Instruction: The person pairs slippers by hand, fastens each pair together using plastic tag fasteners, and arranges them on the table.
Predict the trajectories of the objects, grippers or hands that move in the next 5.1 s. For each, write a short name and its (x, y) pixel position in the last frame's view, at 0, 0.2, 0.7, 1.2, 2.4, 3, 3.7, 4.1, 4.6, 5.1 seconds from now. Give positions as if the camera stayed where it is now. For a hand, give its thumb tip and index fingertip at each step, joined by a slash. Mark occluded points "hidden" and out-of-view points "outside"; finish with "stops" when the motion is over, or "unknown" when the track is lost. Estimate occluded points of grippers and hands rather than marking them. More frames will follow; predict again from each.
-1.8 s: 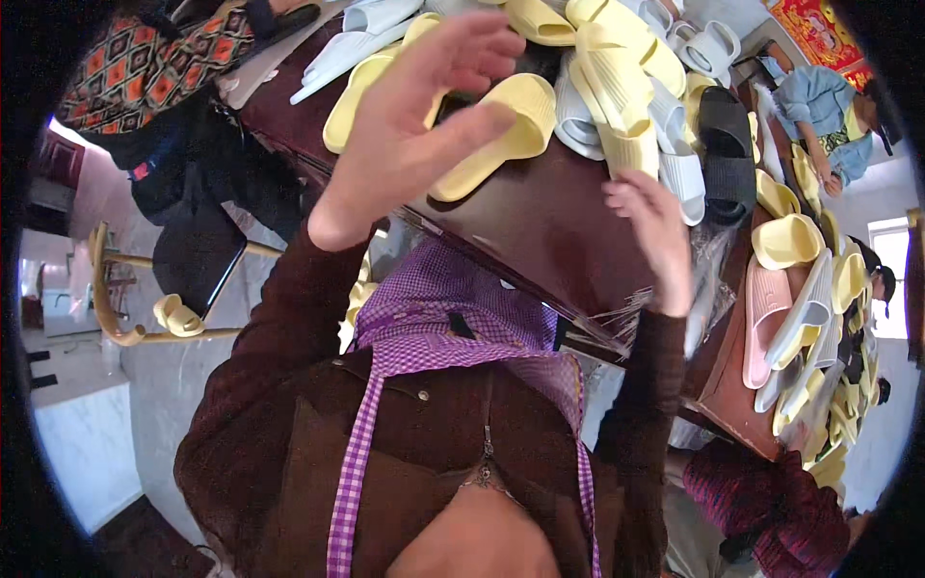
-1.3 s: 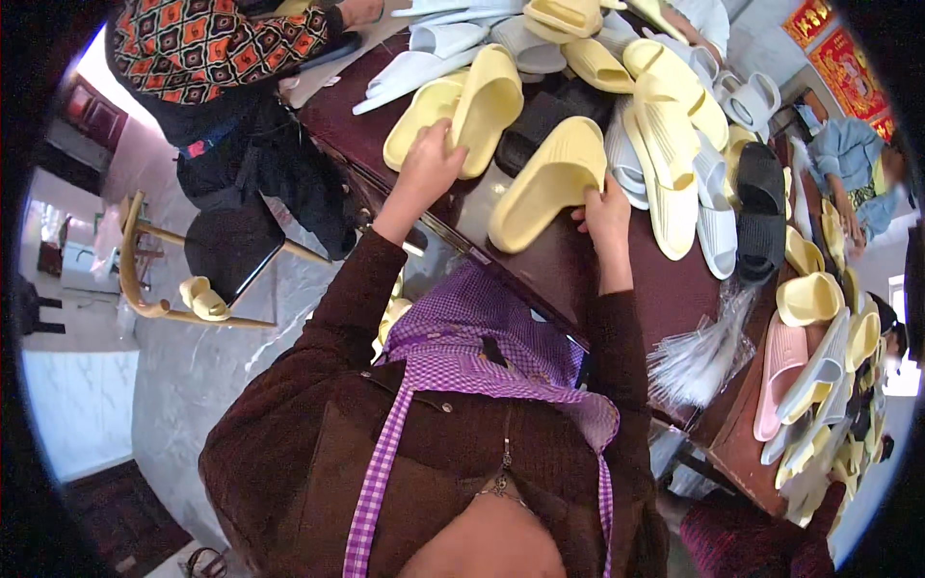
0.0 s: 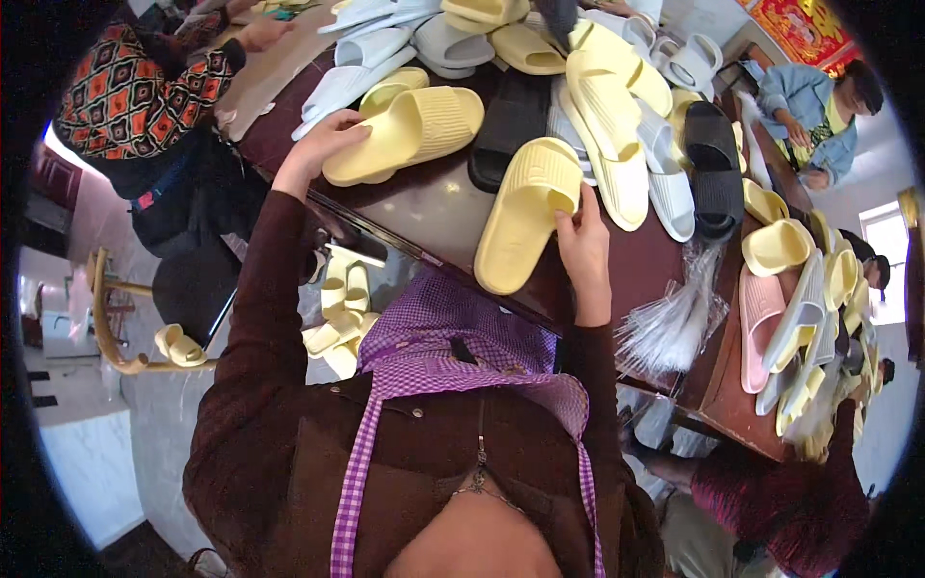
yellow slipper: (405, 134) (412, 135) (440, 110) (456, 78) hidden hidden hidden hidden hidden hidden
yellow slipper: (528, 214) (525, 212) (515, 206) (482, 242) hidden hidden hidden hidden hidden hidden
yellow slipper: (604, 104) (604, 104) (604, 104) (604, 104) (604, 104) (604, 104) (604, 104) (604, 104) (600, 105) (541, 34)
left hand: (367, 130)/(366, 121) (375, 134)/(379, 125) (407, 120)/(418, 116) (404, 127)/(426, 99) (559, 278)/(647, 25) (259, 87)/outside unknown
right hand: (564, 213)/(585, 186) (557, 211)/(581, 181) (558, 209)/(579, 180) (554, 208)/(550, 178) (840, 326)/(836, 307) (642, 259)/(633, 243) (551, 253)/(551, 241) (544, 256)/(545, 246) (552, 252)/(555, 244) (575, 247)/(576, 238)

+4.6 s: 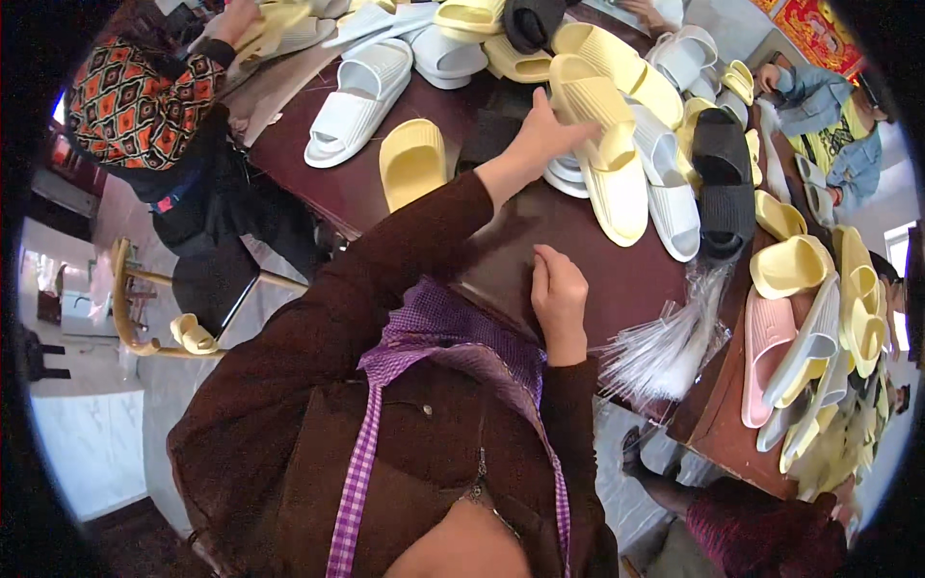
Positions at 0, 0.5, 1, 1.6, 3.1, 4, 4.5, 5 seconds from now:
yellow slipper: (594, 110) (534, 40) (521, 55) (538, 118) (489, 195) (506, 266) (510, 259) (510, 259)
yellow slipper: hidden (616, 140) (608, 183) (615, 183) (682, 301) (573, 309) stops
left hand: (593, 126)/(556, 97) (593, 90)/(589, 93) (554, 148)/(558, 146) (476, 189)/(494, 166) (435, 124)/(448, 118) (524, 181)/(527, 161) (501, 244)/(512, 233) (551, 336)/(566, 324)
right hand: (541, 258)/(543, 250) (564, 255)/(565, 245) (621, 256)/(631, 244) (617, 256)/(638, 236) (734, 360)/(736, 342) (652, 291)/(659, 281) (608, 408)/(610, 409) (613, 408)/(602, 408)

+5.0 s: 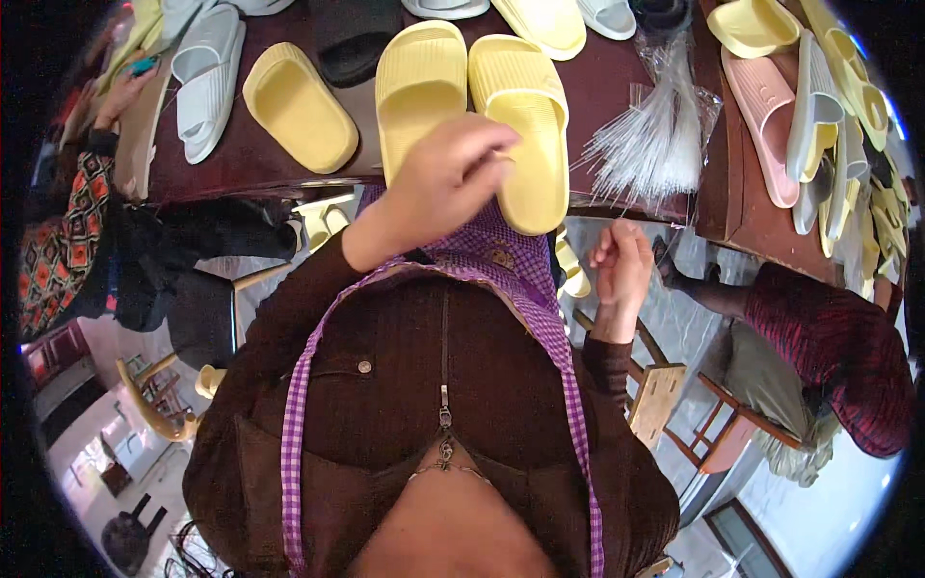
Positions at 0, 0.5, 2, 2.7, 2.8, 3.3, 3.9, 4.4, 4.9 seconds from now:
yellow slipper: (422, 98) (422, 98) (422, 98) (422, 98) (422, 98) (422, 98) (422, 98) (423, 118) (420, 120)
clear plastic tag fastener: (626, 212) (677, 238) (482, 173) (509, 222) (505, 230) (509, 188) (503, 193) (484, 219) (481, 235)
left hand: (504, 163)/(515, 142) (658, 255)/(655, 248) (459, 197)/(457, 195) (462, 244)/(441, 238) (459, 245)/(440, 239) (471, 203)/(456, 197) (460, 207)/(437, 204) (428, 223)/(409, 220) (414, 231)/(397, 230)
right hand: (626, 222)/(613, 227) (683, 321)/(671, 332) (528, 175)/(514, 163) (565, 234)/(559, 226) (567, 244)/(561, 234) (557, 198)/(557, 191) (563, 200)/(564, 195) (529, 226)/(530, 220) (510, 241)/(512, 235)

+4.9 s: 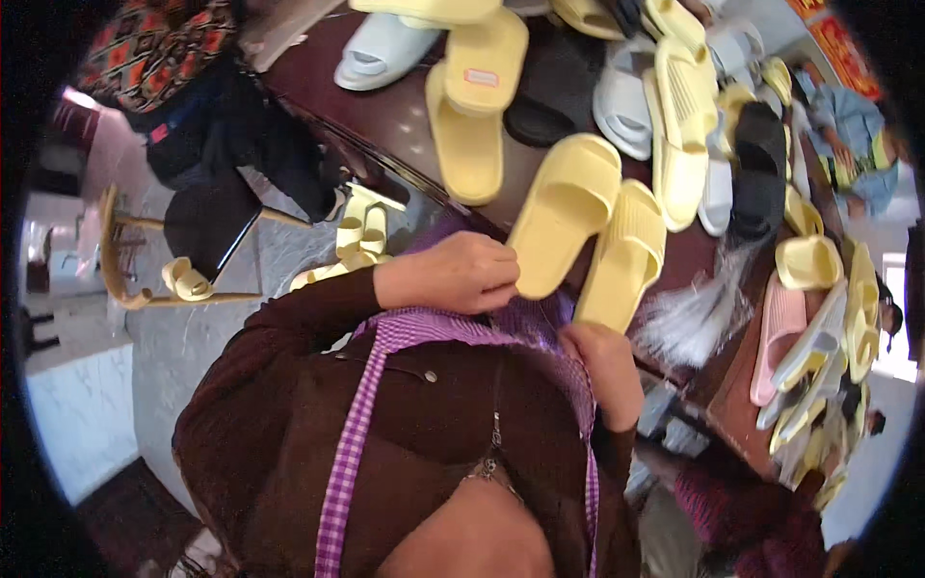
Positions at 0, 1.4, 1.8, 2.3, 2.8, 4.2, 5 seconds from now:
clear plastic tag fastener: (549, 325) (630, 199) (623, 180) (598, 161) (630, 174) (645, 167) (633, 150)
left hand: (509, 294)/(498, 285) (593, 229)/(594, 220) (593, 230)/(593, 221) (596, 234)/(602, 223) (595, 242)/(600, 230) (633, 170)/(628, 166) (622, 148)/(623, 151)
right hand: (569, 342)/(572, 337) (653, 196)/(660, 192) (642, 172)/(642, 167) (611, 158)/(606, 157) (652, 161)/(651, 162) (656, 165)/(656, 163) (649, 164)/(649, 157)

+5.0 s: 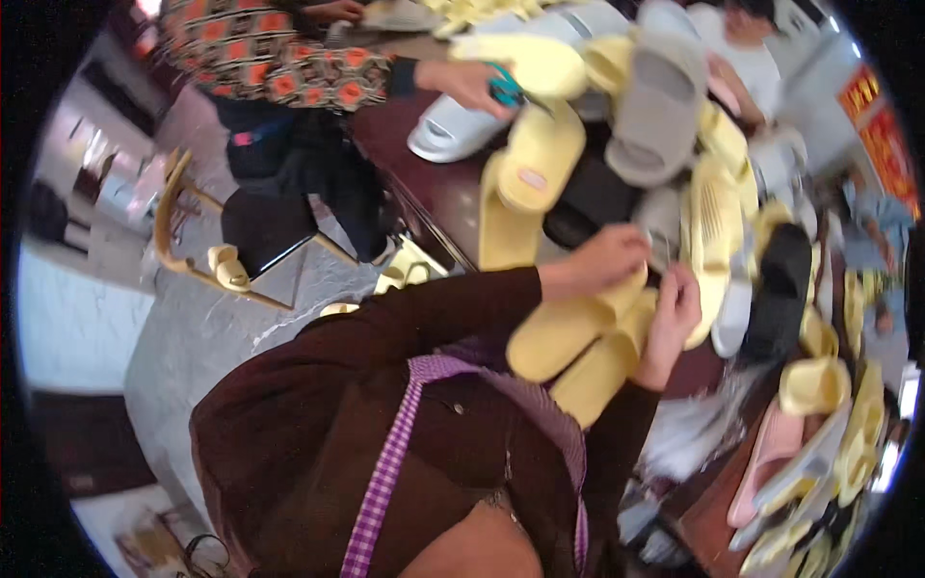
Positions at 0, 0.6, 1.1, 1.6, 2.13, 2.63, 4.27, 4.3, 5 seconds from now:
yellow slipper: (571, 321) (571, 321) (571, 321) (571, 321) (571, 321) (571, 321) (694, 384) (715, 383) (783, 427)
yellow slipper: (604, 364) (604, 364) (604, 364) (604, 364) (604, 364) (604, 364) (758, 371) (785, 371) (818, 433)
left hand: (647, 258)/(648, 261) (645, 248)/(646, 246) (645, 246)/(646, 243) (647, 248)/(646, 245) (648, 253)/(649, 252) (652, 264)/(650, 264) (728, 243)/(823, 153) (736, 237)/(827, 148) (555, 165)/(633, 23)
right hand: (670, 276)/(671, 270) (663, 271)/(664, 267) (661, 272)/(662, 268) (659, 273)/(661, 269) (658, 267)/(660, 262) (659, 266)/(658, 266) (706, 400)/(721, 382) (738, 406)/(753, 392) (800, 439)/(817, 434)

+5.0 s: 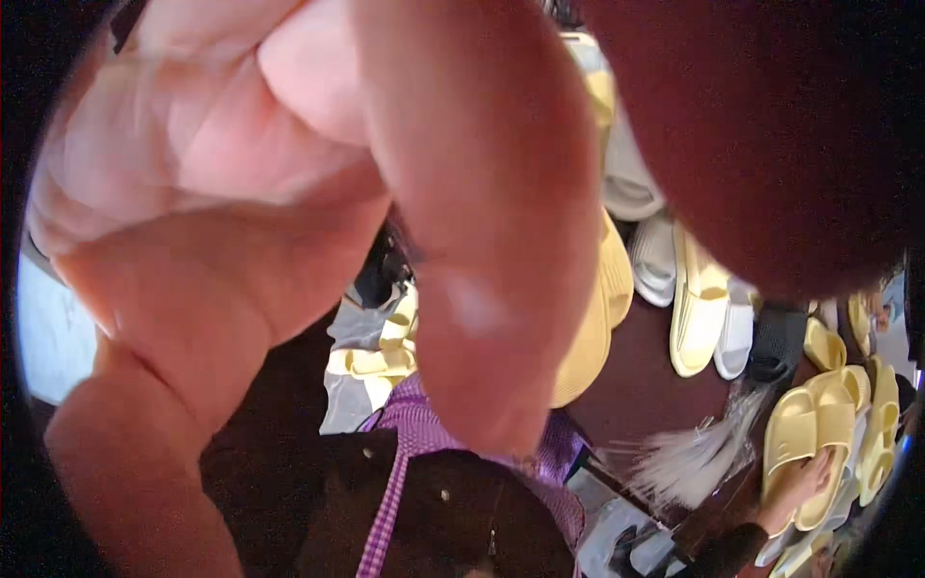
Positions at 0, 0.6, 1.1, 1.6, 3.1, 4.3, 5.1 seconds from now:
yellow slipper: (791, 441) (820, 424) (819, 447) (790, 464) stops
yellow slipper: (830, 441) (846, 432) (852, 440) (826, 462) stops
yellow slipper with size sticker: (610, 282) (553, 333) (568, 327) (663, 261) (569, 343) (579, 378) (609, 372)
yellow slipper: hidden (474, 402) (474, 402) (474, 402) (632, 381) (687, 401) (684, 389)
left hand: (431, 170)/(479, 19) (519, 382)/(535, 327) (550, 342)/(560, 332) (604, 236)/(638, 241) (529, 349)/(574, 359) (511, 363)/(570, 391) (553, 362)/(609, 395)
right hand: (812, 450)/(829, 442) (838, 438)/(849, 430) (830, 468)/(845, 461) (620, 436)/(694, 396) (584, 452)/(616, 429) (699, 487)/(740, 474) (672, 475)/(704, 471)

